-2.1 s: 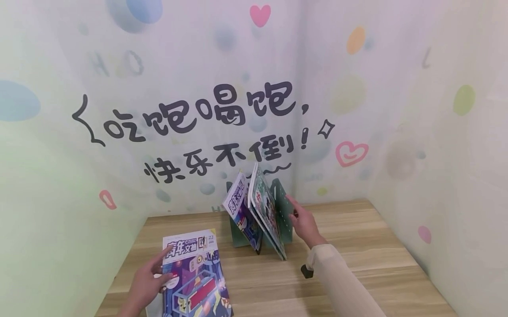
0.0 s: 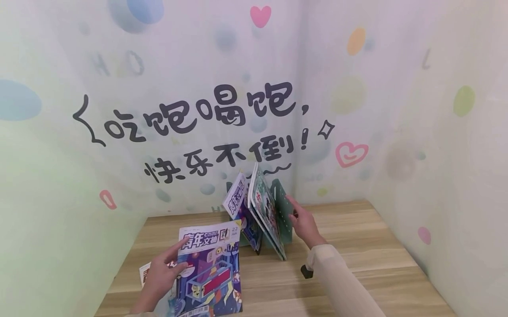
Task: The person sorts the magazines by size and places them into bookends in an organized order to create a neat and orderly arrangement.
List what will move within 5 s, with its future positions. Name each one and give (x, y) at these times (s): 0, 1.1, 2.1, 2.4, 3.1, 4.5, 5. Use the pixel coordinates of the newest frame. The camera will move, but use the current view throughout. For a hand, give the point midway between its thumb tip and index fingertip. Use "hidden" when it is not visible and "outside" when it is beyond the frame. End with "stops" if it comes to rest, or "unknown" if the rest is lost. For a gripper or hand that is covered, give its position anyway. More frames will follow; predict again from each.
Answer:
purple illustrated magazine: (210, 270) (222, 259) (227, 240) (228, 232) (229, 221) (234, 211) (238, 209)
left hand: (188, 249) (197, 245) (204, 236) (207, 232) (212, 223) (223, 214) (229, 211)

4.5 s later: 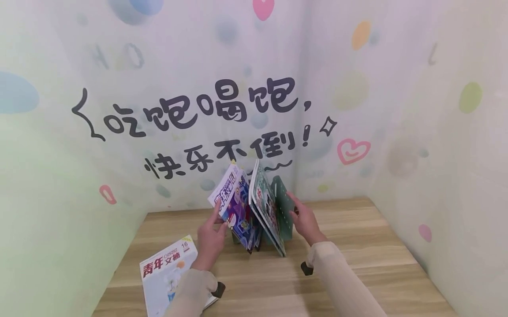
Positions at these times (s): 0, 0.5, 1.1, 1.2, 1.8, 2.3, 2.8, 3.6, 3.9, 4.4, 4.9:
left hand: (223, 211) (229, 208) (233, 208) (234, 208) (237, 208) (239, 209) (238, 210) (238, 215) (238, 218) (232, 225) (217, 231)

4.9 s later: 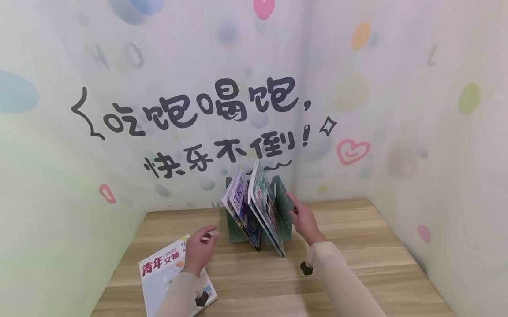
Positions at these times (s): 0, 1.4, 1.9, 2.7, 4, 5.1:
left hand: (217, 230) (170, 250) (162, 263) (162, 271) (153, 270) (155, 270)

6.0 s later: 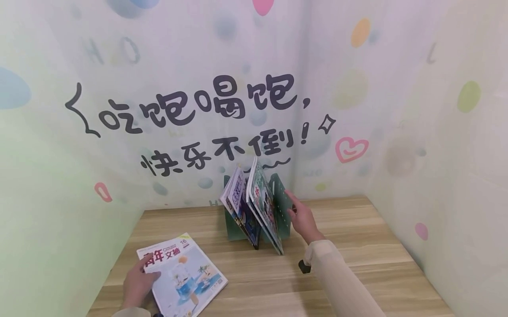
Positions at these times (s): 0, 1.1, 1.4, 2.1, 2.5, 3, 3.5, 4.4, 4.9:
white magazine with red title: (182, 276) (192, 263) (193, 261) (196, 261) (200, 261) (208, 258) (215, 254) (222, 247) (223, 241)
left hand: (155, 263) (166, 245) (168, 244) (170, 245) (175, 243) (184, 241) (191, 240) (199, 238) (200, 233)

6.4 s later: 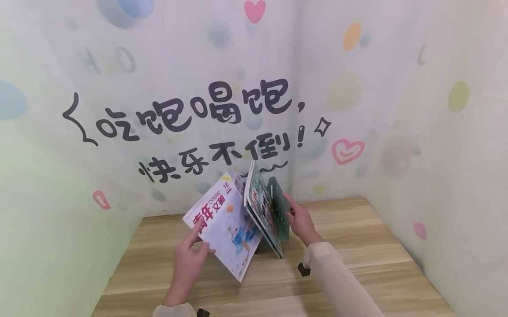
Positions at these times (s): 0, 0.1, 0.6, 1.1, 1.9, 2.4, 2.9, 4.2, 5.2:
white magazine with red title: (225, 226) (225, 225) (226, 222) (224, 216) (229, 214) (231, 212) (227, 205) (230, 202) (236, 203)
left hand: (205, 230) (207, 229) (209, 227) (208, 222) (216, 218) (218, 216) (214, 211) (220, 206) (227, 206)

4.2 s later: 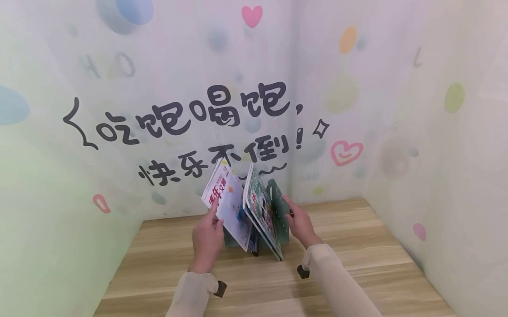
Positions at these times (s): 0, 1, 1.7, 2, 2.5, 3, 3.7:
left hand: (219, 208) (226, 208) (225, 208) (225, 206) (229, 206) stops

